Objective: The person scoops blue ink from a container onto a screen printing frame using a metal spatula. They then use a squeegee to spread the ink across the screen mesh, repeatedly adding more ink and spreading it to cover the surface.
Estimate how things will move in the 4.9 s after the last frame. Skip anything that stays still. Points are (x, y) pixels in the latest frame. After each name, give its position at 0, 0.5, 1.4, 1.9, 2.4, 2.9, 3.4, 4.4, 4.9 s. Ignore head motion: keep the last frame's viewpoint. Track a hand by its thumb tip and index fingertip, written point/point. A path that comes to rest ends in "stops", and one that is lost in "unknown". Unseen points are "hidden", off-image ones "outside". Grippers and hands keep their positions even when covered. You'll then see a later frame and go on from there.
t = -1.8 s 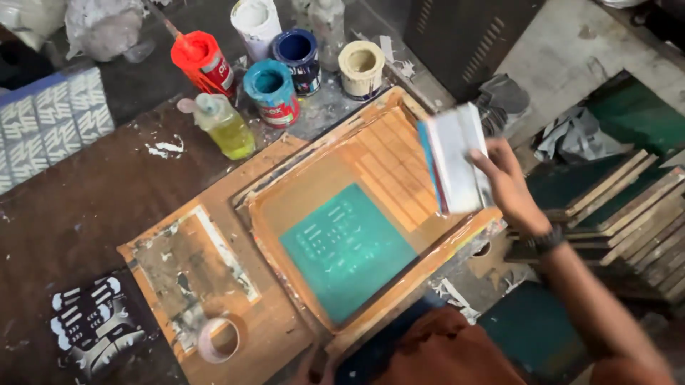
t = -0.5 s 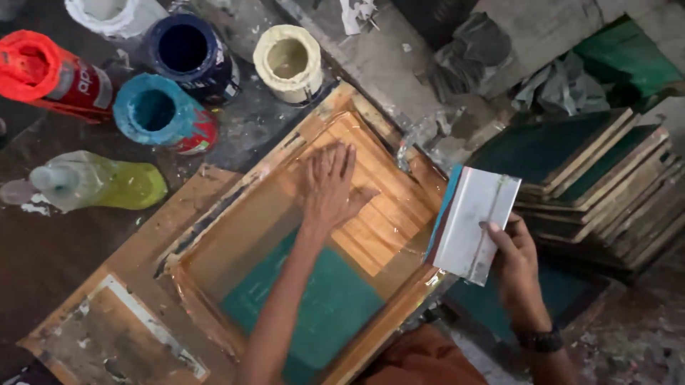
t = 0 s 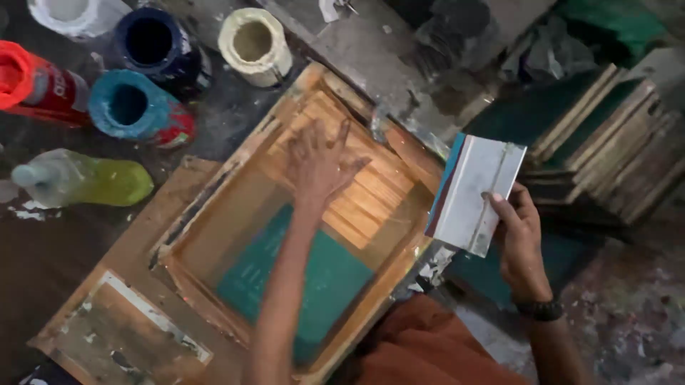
metal squeegee with blue blade: (476, 194) (487, 199) (465, 211) (472, 196) (479, 185) (489, 170) (468, 157) (470, 199) (475, 196)
light blue ink can with red label: (141, 109) (141, 109) (141, 109) (141, 109) (145, 122) (141, 124) (170, 123) (293, 228) (316, 185)
left hand: (369, 163)/(346, 120) (409, 249)/(406, 200) (419, 255)/(409, 224) (212, 150)/(164, 145) (187, 124)/(118, 136) (179, 129)/(110, 138) (203, 138)/(133, 129) (303, 265)/(286, 205) (324, 224)/(362, 162)
right hand: (496, 196)/(494, 186) (506, 203)/(506, 192) (484, 214)/(480, 198) (491, 196)/(488, 185) (493, 205)/(495, 187) (502, 168)/(501, 157) (481, 136)/(477, 122) (483, 214)/(475, 198) (487, 214)/(478, 200)

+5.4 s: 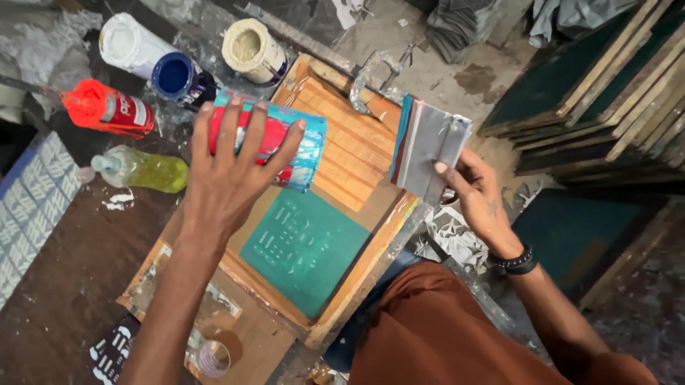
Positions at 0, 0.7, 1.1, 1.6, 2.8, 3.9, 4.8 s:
metal squeegee with blue blade: (429, 150) (440, 141) (441, 144) (439, 142) (339, 178) (359, 166) (387, 153)
light blue ink can with red label: (269, 140) (284, 128) (283, 129) (284, 128) (286, 181) (253, 195) (80, 127)
left hand: (268, 151)/(294, 118) (285, 143)/(309, 116) (287, 145)/(309, 116) (284, 139)/(311, 109) (300, 208)/(276, 154) (287, 215)/(250, 179) (121, 108)/(85, 144)
right hand: (440, 168)/(435, 156) (450, 160)/(446, 143) (450, 162)/(446, 145) (447, 162)/(443, 144) (376, 191)/(351, 175) (383, 175)/(378, 159) (401, 166)/(405, 148)

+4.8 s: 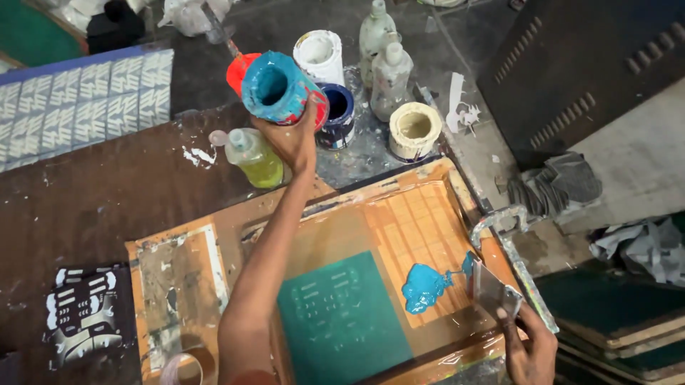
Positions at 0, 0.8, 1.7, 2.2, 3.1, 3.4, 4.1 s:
metal squeegee with blue blade: (492, 289) (483, 283) (503, 285) (480, 292) (470, 294) (479, 302) (504, 299)
light blue ink can with red label: (283, 93) (304, 145) (354, 160) (310, 130) (331, 120) (320, 117) (320, 117)
navy ink can: (335, 115) (335, 115) (368, 117) (365, 128) stops
red-orange ink can with stick: (243, 73) (243, 73) (243, 73) (243, 73) (243, 73) (243, 73) (256, 93)
left hand: (317, 98)/(259, 99) (329, 155)/(277, 142) (365, 182)/(345, 137) (337, 145)/(290, 125) (340, 141)/(311, 117) (320, 194)/(317, 185) (268, 120)/(253, 99)
right hand: (503, 312)/(511, 297) (496, 308)/(499, 294) (512, 309)/(520, 294) (497, 314)/(498, 293) (487, 321)/(486, 288) (496, 324)/(496, 295) (520, 318)/(522, 297)

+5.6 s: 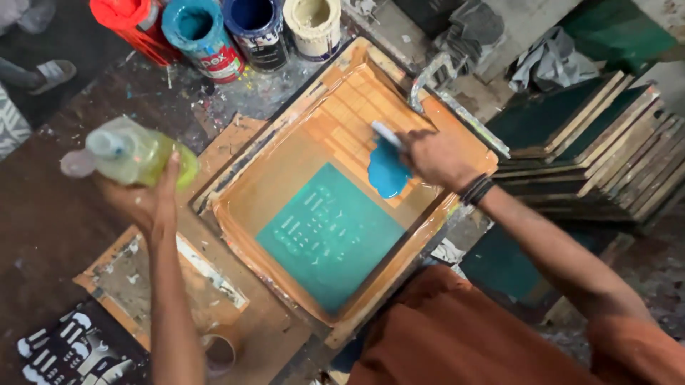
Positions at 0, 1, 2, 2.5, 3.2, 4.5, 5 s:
metal squeegee with blue blade: (390, 137) (382, 147) (409, 127) (399, 118) (401, 121) (393, 126) (388, 138)
plastic bottle of yellow liquid: (141, 156) (318, 245) (350, 202) (362, 156) (355, 143) (327, 124) (190, 109)
left hand: (175, 161)/(109, 151) (329, 259)/(290, 216) (341, 224)/(327, 174) (353, 182)/(359, 131) (347, 164)/(362, 121) (340, 154)/(319, 108) (224, 118)/(177, 102)
right hand: (402, 156)/(400, 140) (400, 161)/(392, 147) (421, 141)/(416, 131) (410, 131)/(409, 117) (411, 134)/(405, 122) (407, 143)/(400, 125) (405, 154)/(393, 133)

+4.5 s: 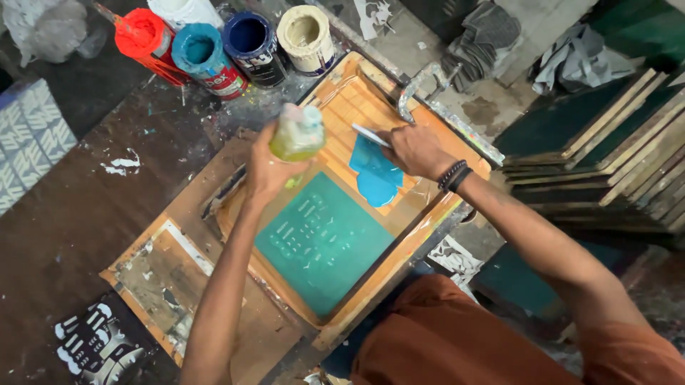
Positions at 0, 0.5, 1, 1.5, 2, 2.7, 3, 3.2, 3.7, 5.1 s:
metal squeegee with blue blade: (371, 136) (363, 147) (363, 140) (364, 143) (359, 153) (351, 151) (357, 135) (356, 156) (336, 147) (353, 117)
plastic bottle of yellow liquid: (296, 135) (186, 123) (192, 106) (192, 99) stops
wooden printing screen with green stencil: (345, 195) (345, 195) (345, 195) (345, 195) (345, 195) (332, 192) (336, 196) (338, 199) (332, 198) (332, 200)
left hand: (314, 162)/(294, 120) (214, 129)/(174, 116) (211, 106)/(166, 95) (219, 112)/(170, 94) (252, 281)/(217, 274) (267, 303)/(258, 291) (253, 304)/(258, 284) (257, 306)/(263, 288) (257, 310)/(264, 289) (262, 309)/(267, 289)
right hand: (385, 151)/(379, 134) (378, 162)/(368, 142) (374, 154)/(370, 139) (373, 155)/(370, 140) (377, 168)/(369, 149) (366, 163)/(365, 151) (370, 151)/(363, 135) (370, 168)/(361, 148) (354, 158)/(344, 140) (365, 127)/(360, 112)

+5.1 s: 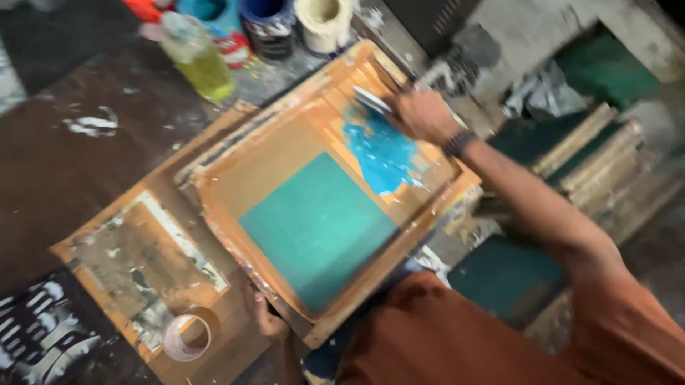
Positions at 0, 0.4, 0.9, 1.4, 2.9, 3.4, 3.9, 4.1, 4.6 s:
metal squeegee with blue blade: (374, 103) (391, 127) (385, 127) (373, 136) (379, 101) (385, 138) (336, 106) (370, 140) (387, 151)
right hand: (385, 114)/(381, 99) (407, 138)/(395, 119) (394, 139)/(391, 125) (386, 152)/(383, 137) (387, 121)/(389, 112) (406, 146)/(389, 128) (372, 105)/(350, 96) (397, 130)/(370, 133) (410, 162)/(397, 145)

